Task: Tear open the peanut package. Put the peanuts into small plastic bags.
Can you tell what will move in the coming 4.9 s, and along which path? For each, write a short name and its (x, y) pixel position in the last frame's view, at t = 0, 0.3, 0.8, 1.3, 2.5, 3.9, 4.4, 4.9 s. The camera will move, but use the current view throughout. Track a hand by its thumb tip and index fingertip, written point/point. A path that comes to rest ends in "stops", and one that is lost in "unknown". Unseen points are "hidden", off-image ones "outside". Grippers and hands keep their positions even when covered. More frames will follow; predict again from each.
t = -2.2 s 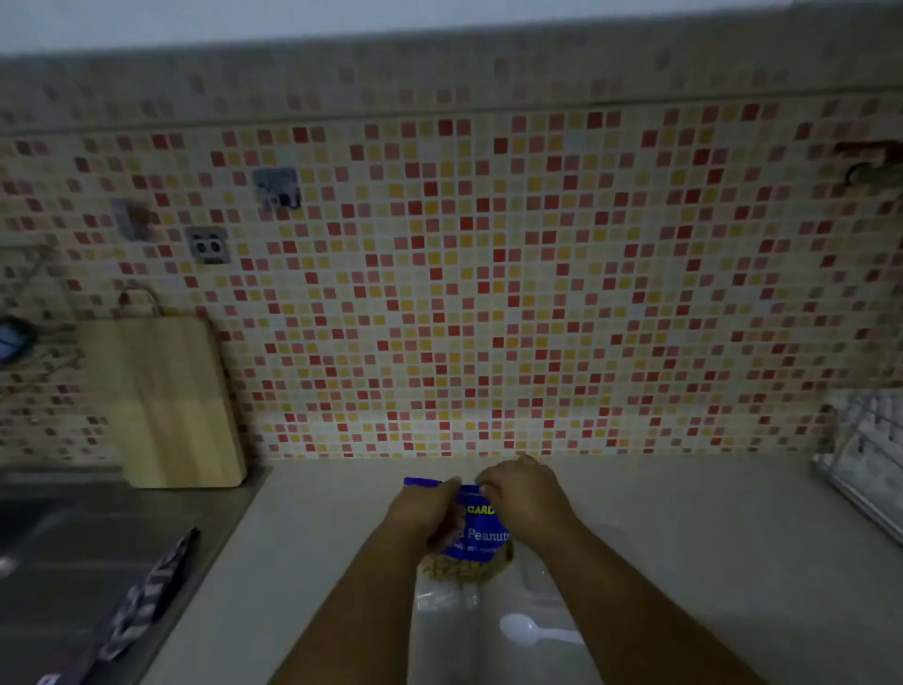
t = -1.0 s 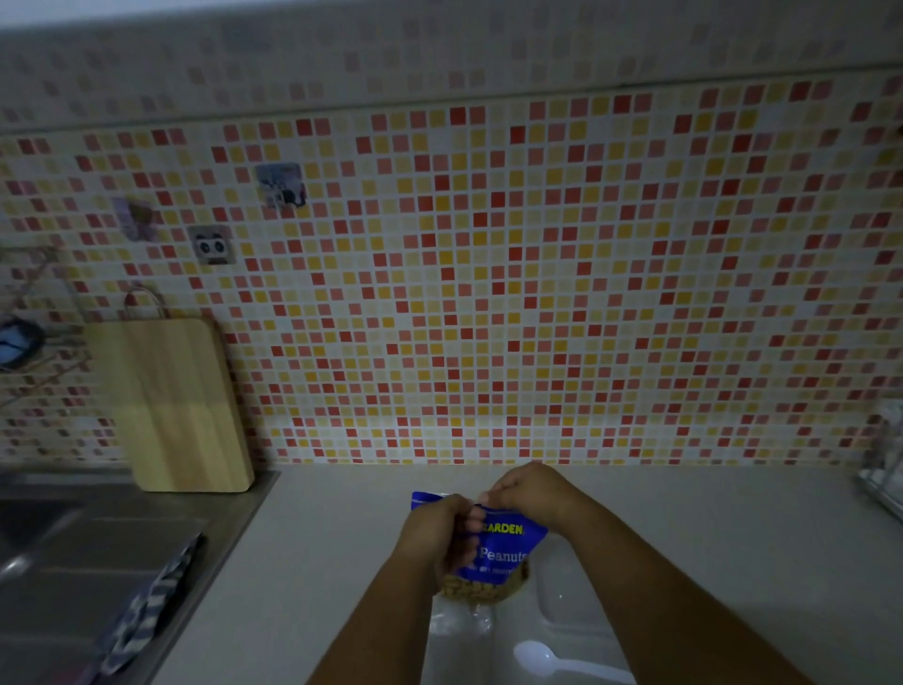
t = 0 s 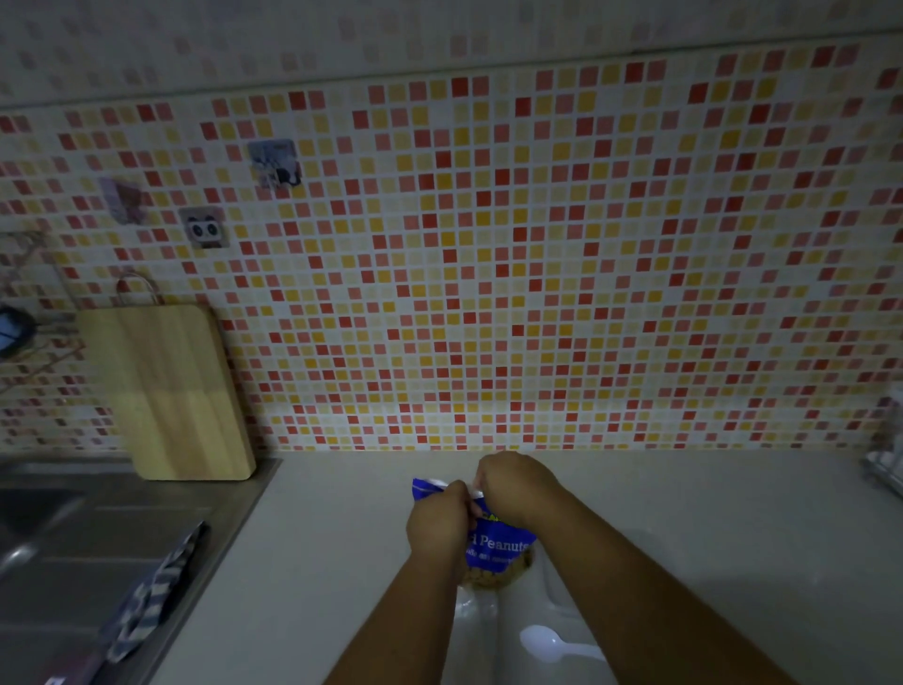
blue salted peanut pouch: (490, 544) (488, 539) (502, 535) (488, 534) (496, 551) (483, 560) (477, 558) (464, 552)
white plastic spoon: (562, 647) (562, 647) (562, 647) (562, 647) (562, 647) (486, 509) (487, 518) (520, 506)
small clear plastic bag: (474, 628) (474, 628) (474, 628) (474, 628) (474, 628) (474, 628) (474, 628) (460, 651)
left hand: (467, 499)/(476, 510) (461, 497)/(471, 509) (468, 495)/(481, 513) (434, 489)/(445, 514) (431, 477)/(463, 486) (431, 482)/(456, 494) (427, 486)/(450, 493) (435, 619)/(431, 616)
right hand: (486, 499)/(490, 494) (480, 478)/(475, 485) (504, 470)/(497, 468) (505, 464)/(499, 471) (562, 498)/(547, 521) (503, 498)/(506, 482) (497, 489)/(505, 478) (458, 682)/(485, 664)

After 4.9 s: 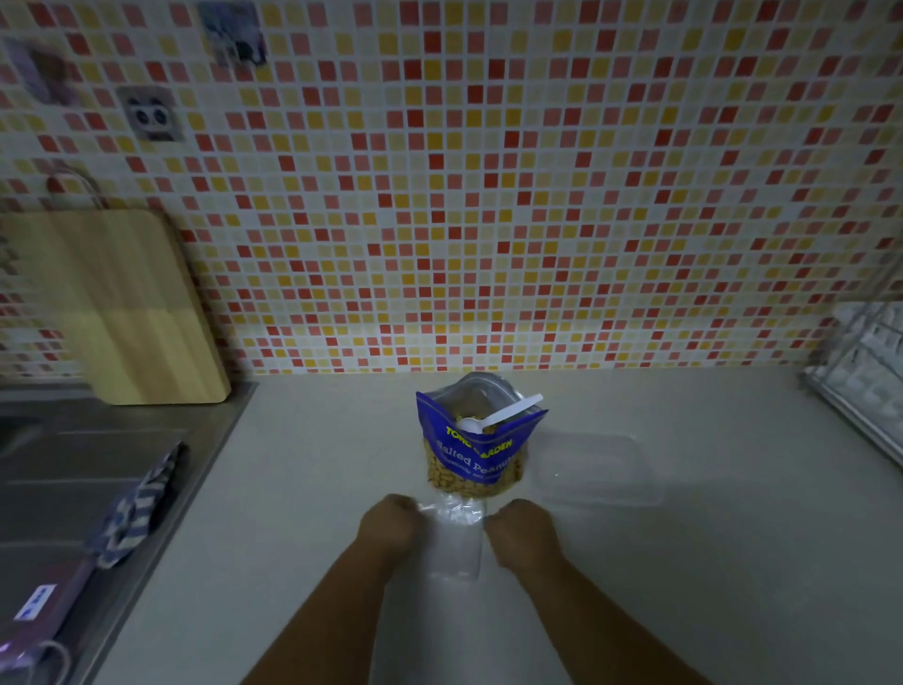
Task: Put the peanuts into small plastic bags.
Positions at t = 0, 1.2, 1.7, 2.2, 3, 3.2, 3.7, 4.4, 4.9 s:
white plastic spoon: (502, 414) (502, 414) (502, 414) (502, 414) (479, 423) (476, 422) (469, 420) (493, 407) (528, 385)
small clear plastic bag: (453, 535) (420, 534) (417, 520) (414, 457) (416, 402) (420, 398) (425, 396) (411, 394) (452, 388)
left hand: (426, 513)/(421, 513) (406, 505)/(413, 493) (425, 498)/(397, 499) (441, 482)/(428, 417) (437, 409)/(434, 381) (441, 405)/(438, 380) (443, 408)/(440, 381) (436, 386)/(429, 364) (465, 401)/(461, 360)
right hand: (450, 562)/(474, 546) (436, 500)/(431, 503) (425, 482)/(424, 486) (439, 423)/(428, 425) (500, 408)/(501, 390) (500, 400)/(502, 376) (457, 417)/(484, 402) (528, 406)/(536, 418) (576, 383)/(577, 391)

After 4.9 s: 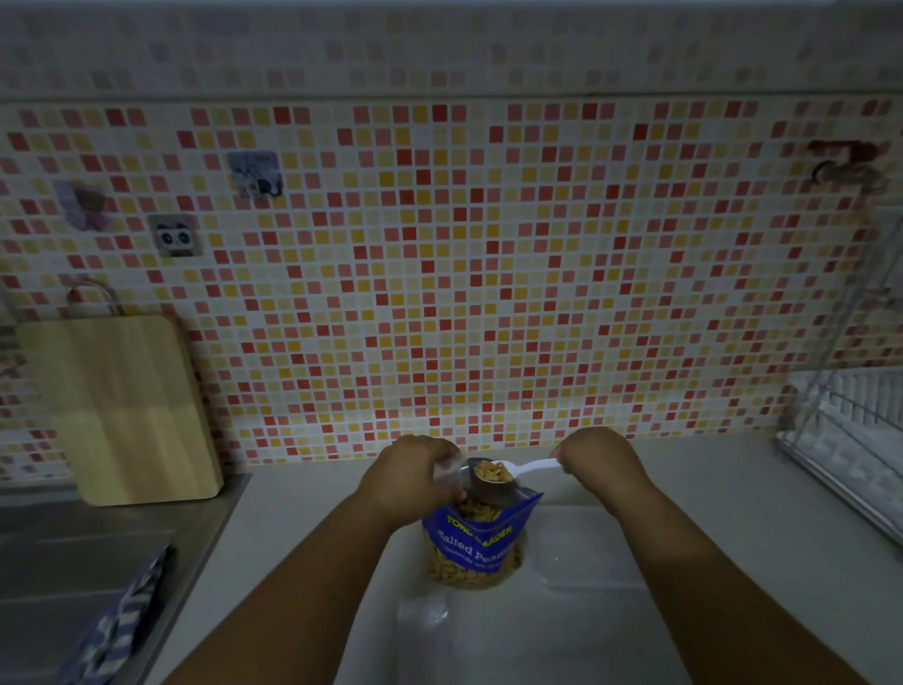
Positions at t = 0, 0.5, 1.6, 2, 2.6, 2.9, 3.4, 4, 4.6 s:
white plastic spoon: (522, 468) (495, 456) (476, 503) (505, 488) (502, 467) (463, 449) (485, 511) (496, 510) (510, 509)
small clear plastic bag: (451, 476) (475, 474) (432, 481) (431, 476) (468, 478) (457, 463) (427, 477) (483, 515) (552, 656)
left hand: (465, 488)/(458, 447) (492, 479)/(480, 452) (451, 472)/(446, 463) (451, 475)/(441, 455) (476, 496)/(466, 466) (476, 466)/(463, 448) (448, 463)/(439, 451) (470, 476)/(477, 480) (421, 622)/(410, 616)
right hand: (567, 464)/(569, 471) (518, 433)/(513, 441) (498, 483)/(510, 484) (541, 477)/(543, 488) (541, 439)/(542, 454) (490, 429)/(481, 431) (505, 489)/(500, 479) (489, 492)/(487, 493) (558, 639)/(561, 642)

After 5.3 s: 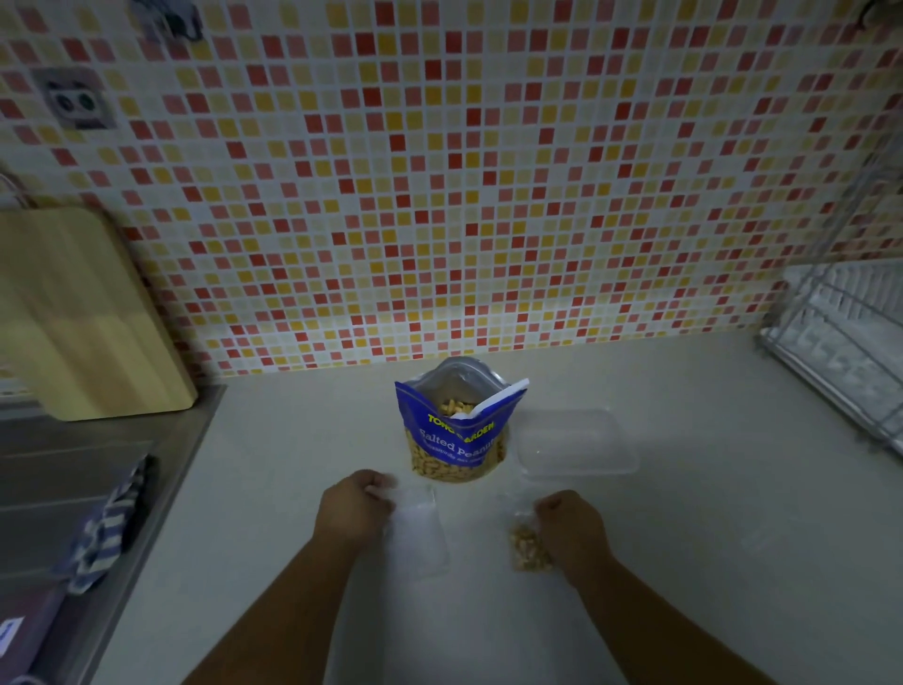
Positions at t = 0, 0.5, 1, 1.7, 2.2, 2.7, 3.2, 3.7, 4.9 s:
white plastic spoon: (498, 397) (498, 397) (498, 397) (498, 397) (498, 397) (474, 412) (456, 393) (451, 410) (501, 367)
small clear plastic bag: (415, 531) (420, 523) (428, 402) (454, 378) (431, 379) (417, 384) (418, 384) (418, 383) (451, 379)
left hand: (384, 501)/(388, 488) (401, 502)/(396, 491) (437, 385)/(420, 394) (479, 403)/(466, 334) (453, 401)/(444, 360) (437, 401)/(428, 370) (435, 401)/(422, 370) (433, 399)/(421, 366) (461, 399)/(453, 354)
right hand: (545, 504)/(540, 507) (435, 478)/(435, 450) (463, 351)/(454, 352) (475, 371)/(477, 352) (476, 356)/(469, 367) (490, 391)/(487, 359) (472, 378)/(472, 361) (452, 405)/(474, 391) (542, 360)/(539, 362)

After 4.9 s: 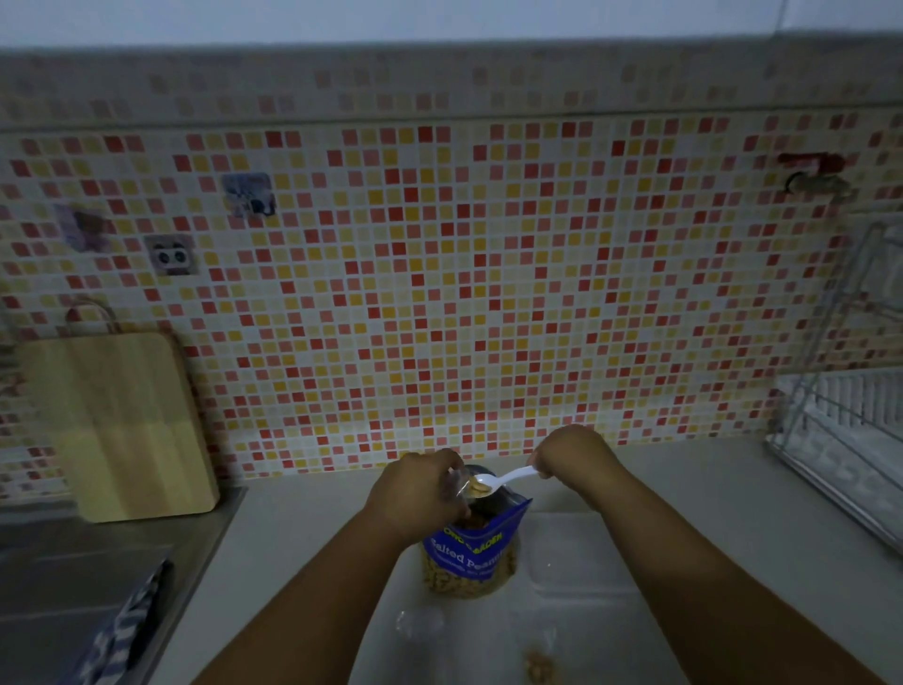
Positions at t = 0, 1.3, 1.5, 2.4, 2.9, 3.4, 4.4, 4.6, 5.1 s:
white plastic spoon: (505, 477) (475, 505) (470, 509) (513, 477) (488, 469) (487, 454) (495, 512) stops
small clear plastic bag: (460, 487) (411, 482) (408, 482) (453, 480) (467, 474) (421, 465) (481, 639) (489, 644) (491, 631)
left hand: (470, 508)/(462, 463) (447, 483)/(431, 471) (443, 478)/(431, 468) (466, 502)/(458, 465) (485, 500)/(473, 470) (444, 450)/(430, 435) (482, 579)/(488, 586) (477, 610)/(480, 622) (472, 615)/(471, 617)
right hand: (545, 470)/(544, 470) (460, 508)/(481, 499) (491, 485)/(502, 495) (557, 468)/(561, 466) (510, 442)/(508, 454) (514, 434)/(515, 435) (511, 598)/(511, 606) (509, 615)/(507, 623) (508, 616)/(517, 620)

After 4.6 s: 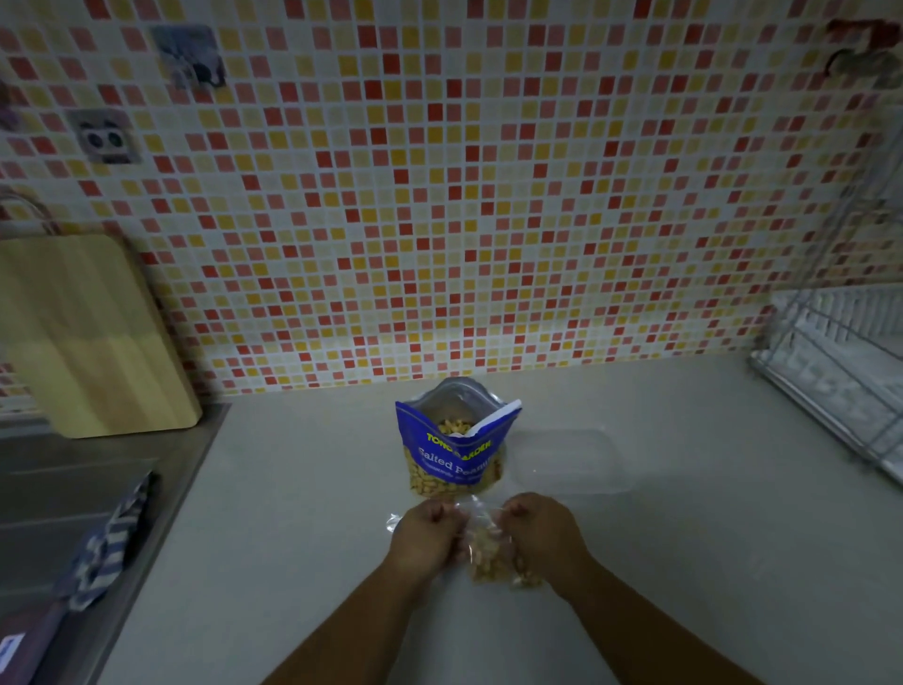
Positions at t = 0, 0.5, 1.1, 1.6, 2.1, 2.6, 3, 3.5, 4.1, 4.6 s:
white plastic spoon: (494, 417) (494, 417) (494, 417) (494, 417) (494, 417) (494, 417) (494, 417) (494, 417) (451, 402) (447, 424)
small clear plastic bag: (483, 541) (481, 529) (474, 537) (478, 578) stops
small clear plastic bag: hidden hidden (409, 550) (417, 528) (442, 408) (454, 388) (453, 395) (439, 393) (419, 398) (416, 399)
left hand: (465, 512)/(468, 522) (460, 516)/(459, 518) (380, 528)/(380, 523) (402, 505)/(400, 500) (434, 401)/(423, 416) (482, 423)/(454, 335) (478, 412)/(463, 354) (452, 403)/(452, 376) (438, 407)/(431, 378) (431, 406)/(425, 381)
right hand: (496, 515)/(494, 522) (494, 516)/(502, 519) (479, 515)/(487, 495) (430, 490)/(424, 479) (458, 381)/(447, 385) (473, 384)/(458, 382) (469, 376)/(468, 390) (477, 372)/(470, 383) (469, 404)/(475, 384) (444, 429)/(465, 416)

